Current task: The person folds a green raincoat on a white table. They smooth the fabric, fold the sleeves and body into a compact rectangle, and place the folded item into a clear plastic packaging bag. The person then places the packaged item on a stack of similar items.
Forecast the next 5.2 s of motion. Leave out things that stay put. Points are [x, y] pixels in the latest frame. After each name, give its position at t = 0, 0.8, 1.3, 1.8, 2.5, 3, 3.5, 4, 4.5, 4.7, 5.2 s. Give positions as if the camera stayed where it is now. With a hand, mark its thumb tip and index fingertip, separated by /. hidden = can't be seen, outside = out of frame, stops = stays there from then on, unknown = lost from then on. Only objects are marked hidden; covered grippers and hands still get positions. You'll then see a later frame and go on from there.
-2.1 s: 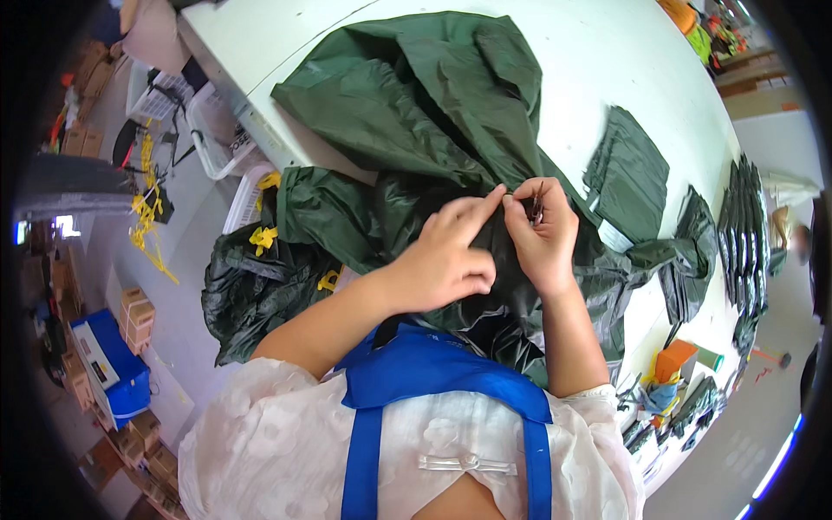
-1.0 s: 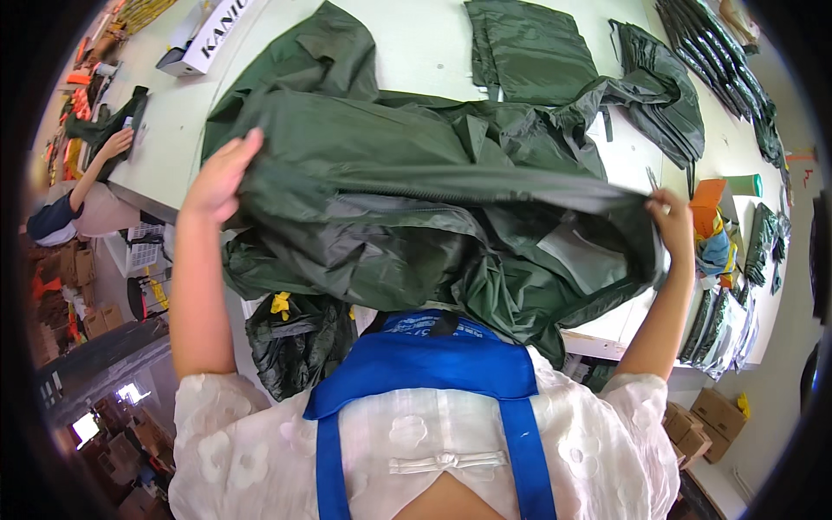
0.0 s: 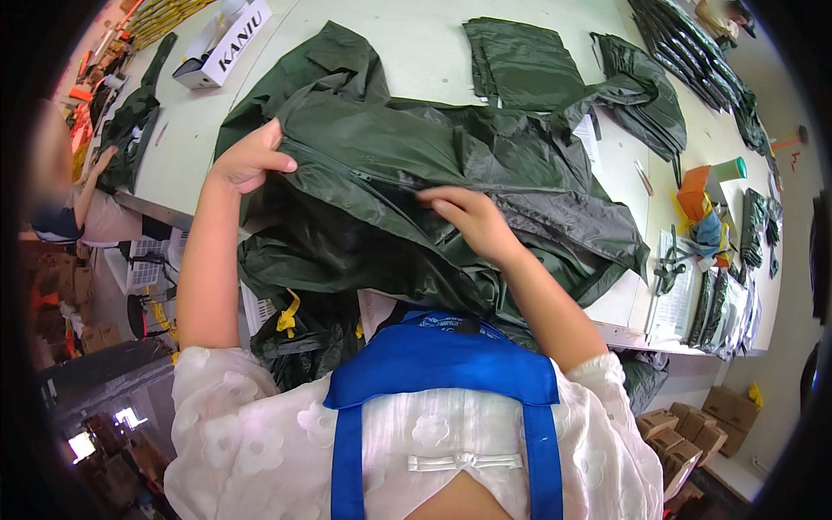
dark green raincoat: [416, 195] [448, 200] [457, 182] [455, 213] [452, 210] [449, 210] [445, 212] [468, 204] [480, 202] [483, 203] [513, 212]
left hand: [293, 167]/[308, 110] [283, 85]/[296, 69] [223, 50]/[236, 43] [261, 160]/[239, 146] [510, 261]/[506, 256] [513, 262]/[507, 256] [516, 264]/[508, 257] [591, 287]/[612, 278] [589, 308]/[602, 267] [562, 294]/[585, 272] [579, 308]/[594, 310]
right hand: [435, 203]/[426, 196] [594, 262]/[599, 286] [602, 274]/[594, 284] [600, 296]/[608, 299] [586, 283]/[594, 282] [585, 279]/[593, 276] [595, 270]/[600, 265] [590, 302]/[598, 290] [572, 314]/[589, 306] [565, 325]/[584, 311] [594, 339]/[600, 334]

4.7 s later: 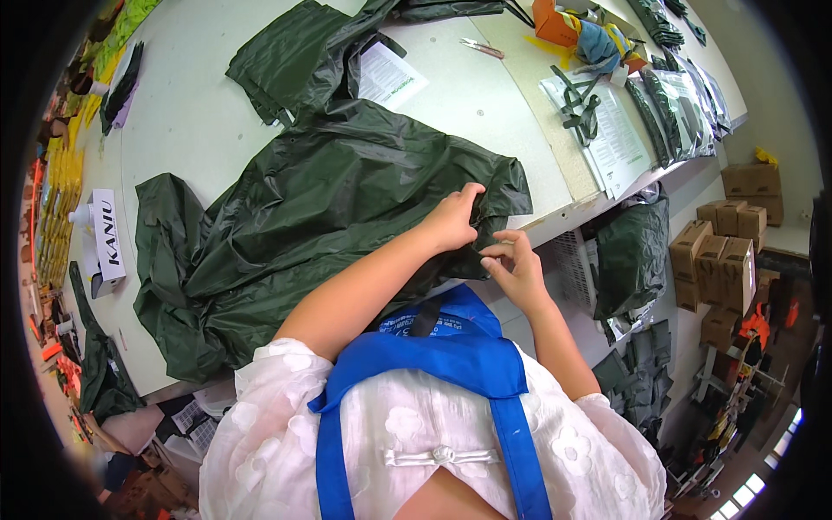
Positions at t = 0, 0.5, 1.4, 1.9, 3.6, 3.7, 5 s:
dark green raincoat: [325, 218] [330, 221] [316, 219] [313, 211] [353, 203] [357, 206] [355, 184]
small metal thread snips: [484, 48] [484, 48] [484, 48] [484, 48] [484, 48] [484, 48] [460, 45]
left hand: [469, 230]/[479, 191] [474, 247]/[492, 239] [483, 207]/[513, 163] [437, 154]/[436, 150] [388, 254]/[380, 221] [366, 256]/[355, 230] [480, 192]/[490, 183]
right hand: [484, 264]/[497, 234] [515, 265]/[515, 258] [499, 234]/[518, 200] [532, 241]/[534, 213] [585, 151]/[608, 126] [596, 139]/[615, 120] [460, 54]/[461, 37]

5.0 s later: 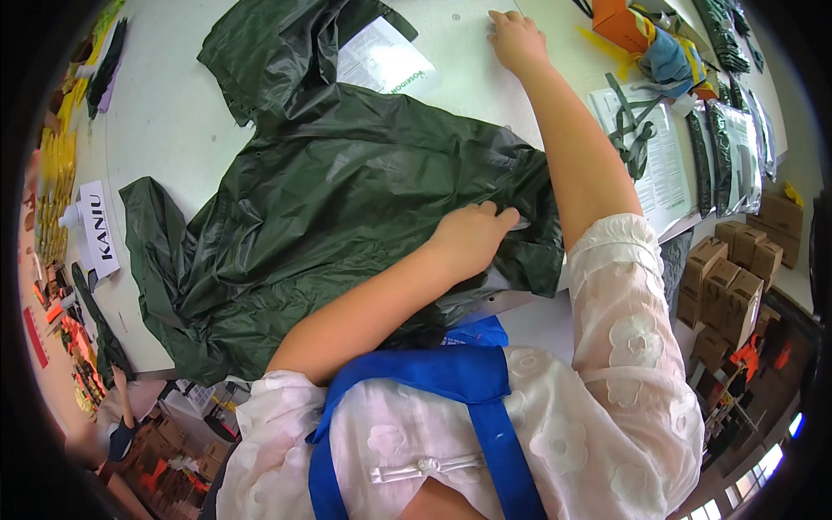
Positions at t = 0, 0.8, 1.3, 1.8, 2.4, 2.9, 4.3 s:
dark green raincoat: [345, 208] [354, 214] [356, 220] [357, 224] [354, 228] [355, 229] [311, 276]
small metal thread snips: [495, 25] hidden hidden [515, 267] [536, 277] [523, 285] [491, 221]
left hand: [495, 232]/[509, 221] [503, 236]/[490, 218] [500, 276]/[497, 256] [504, 285]/[481, 263] [506, 280]/[495, 264] [500, 283]/[495, 268] [284, 307]/[268, 291]
right hand: [494, 36]/[498, 14] [511, 296]/[516, 285] [523, 273]/[526, 245] [513, 272]/[518, 255] [516, 278]/[516, 263] [521, 283]/[525, 261] [528, 200]/[533, 183]

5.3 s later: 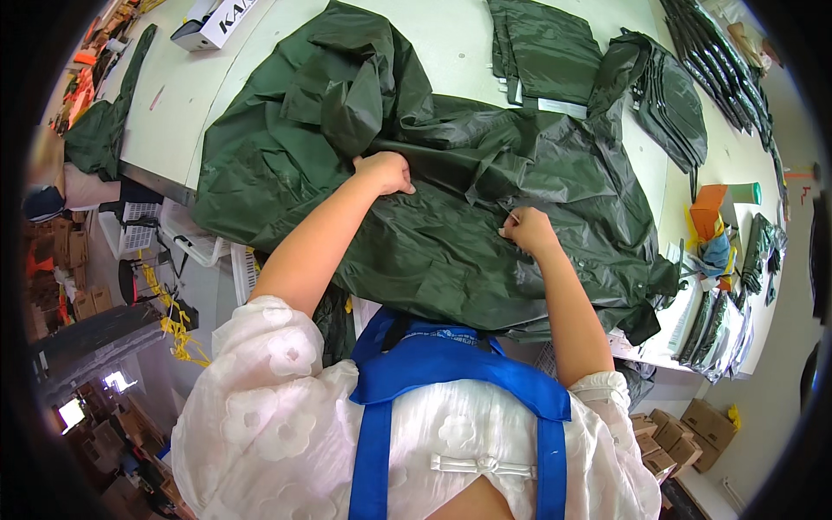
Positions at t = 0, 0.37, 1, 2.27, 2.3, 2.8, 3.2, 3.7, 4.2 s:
dark green raincoat: [435, 195] [438, 209] [415, 198] [396, 186] [395, 186] [395, 181] [383, 180] [463, 187] [434, 180]
small metal thread snips: [512, 220] [570, 218] [415, 260] [414, 245] [414, 245] [423, 243] [421, 241] hidden hidden
left hand: [412, 193]/[401, 187] [371, 242]/[363, 239] [367, 254]/[386, 237] [383, 236]/[369, 214] [384, 240]/[368, 216] [394, 247]/[375, 219] [387, 246]/[376, 224] [347, 108]/[328, 105] [302, 70]/[303, 73]
right hand: [503, 234]/[511, 230] [564, 225]/[571, 222] [405, 276]/[404, 256] [420, 245]/[408, 233] [419, 245]/[410, 234] [409, 247]/[410, 234] [409, 250]/[412, 237] [669, 166]/[669, 171] [641, 164]/[636, 165]

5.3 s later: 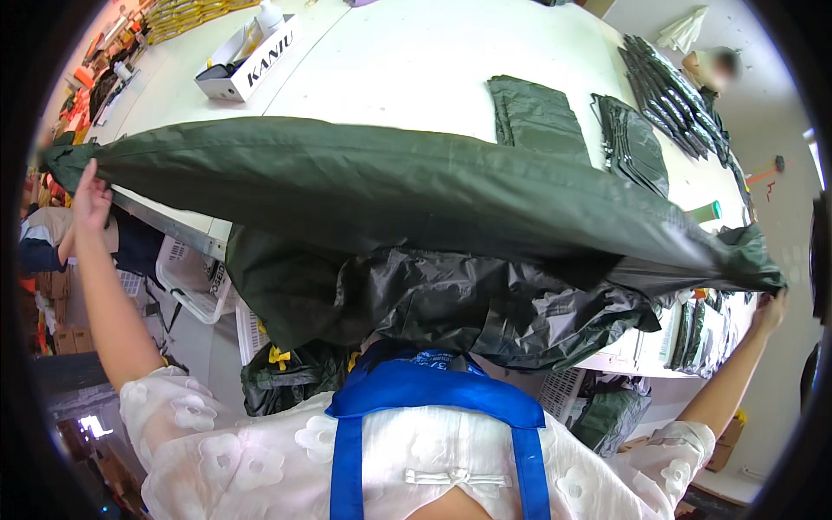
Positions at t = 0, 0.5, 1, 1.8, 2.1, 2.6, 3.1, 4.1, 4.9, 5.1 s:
dark green raincoat: [429, 227] [428, 237] [646, 70] [445, 209] [455, 212] [458, 203] [452, 209] [408, 201] [424, 205] [426, 204]
left hand: [90, 162]/[92, 163] [136, 61]/[146, 58] unknown
right hand: [782, 287]/[781, 280] [800, 212]/[799, 203] [796, 271]/[795, 261] [563, 381]/[562, 376] [565, 380]/[566, 374] [586, 250]/[583, 230] [667, 260]/[677, 260] [468, 246]/[460, 242] [493, 268]/[498, 246] [493, 270]/[502, 257]

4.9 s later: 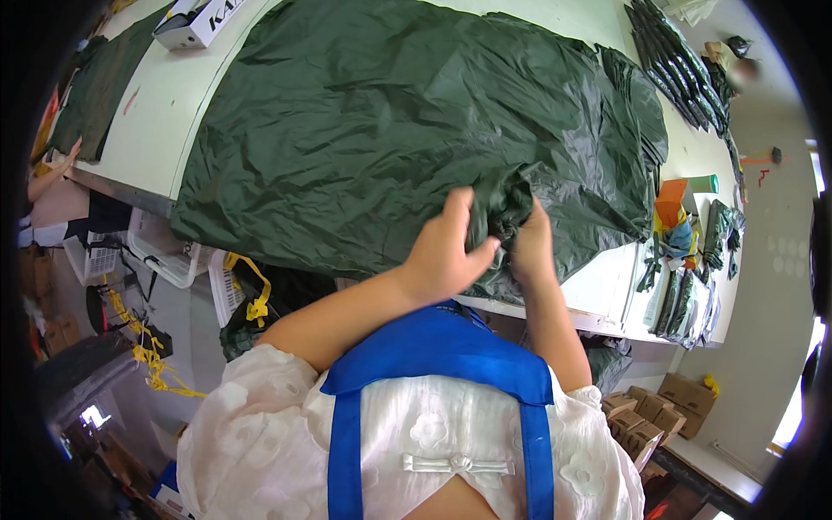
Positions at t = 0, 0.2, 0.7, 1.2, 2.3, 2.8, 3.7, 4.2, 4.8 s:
dark green raincoat: [416, 143] [418, 142] [421, 153] [443, 127] [403, 115] [421, 90] [412, 116] [398, 136] [402, 112]
left hand: [494, 245]/[480, 200] [446, 232]/[440, 204] [306, 194]/[308, 194] [274, 55]/[267, 46] [117, 70]/[127, 57] outside [254, 70]/[232, 66] [235, 111]/[227, 109] [297, 80]/[299, 75]
right hand: [496, 217]/[501, 192] [493, 219]/[505, 205] [521, 265]/[541, 240] [602, 214]/[603, 212] [729, 202]/[724, 194] [691, 94]/[684, 88] [538, 131]/[552, 115] unknown

